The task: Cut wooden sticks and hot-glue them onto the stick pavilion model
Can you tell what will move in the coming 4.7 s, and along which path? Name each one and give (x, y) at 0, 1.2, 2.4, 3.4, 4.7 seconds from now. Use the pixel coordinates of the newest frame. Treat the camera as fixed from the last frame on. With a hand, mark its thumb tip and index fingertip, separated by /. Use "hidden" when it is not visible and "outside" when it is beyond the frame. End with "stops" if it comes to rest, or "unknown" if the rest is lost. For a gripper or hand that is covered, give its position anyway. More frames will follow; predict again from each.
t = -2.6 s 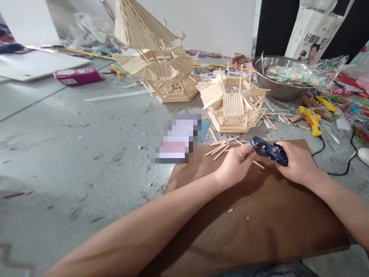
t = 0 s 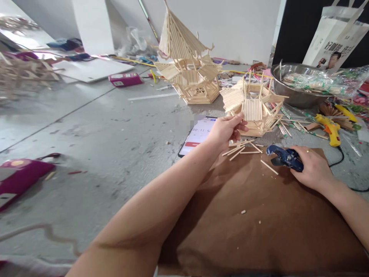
dark blue cutting pliers: (285, 157) (296, 149) (288, 154) (287, 155) (297, 150)
short wooden stick: (241, 117) (256, 125) (276, 153) (273, 152) (242, 117)
left hand: (245, 112)/(245, 124) (252, 132)/(251, 138) (265, 156)/(270, 159) (267, 158)/(268, 163) (247, 119)/(248, 126)
right hand: (293, 165)/(289, 150) (298, 159)/(297, 142) (294, 165)/(290, 148) (294, 166)/(290, 152) (294, 160)/(296, 143)

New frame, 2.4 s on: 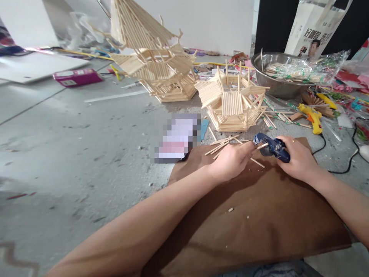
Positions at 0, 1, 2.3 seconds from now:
dark blue cutting pliers: (273, 147) (272, 148) (282, 142)
short wooden stick: (260, 147) (257, 147) (221, 113)
left hand: (249, 152)/(255, 153) (251, 153)/(253, 158) (226, 115)/(228, 122)

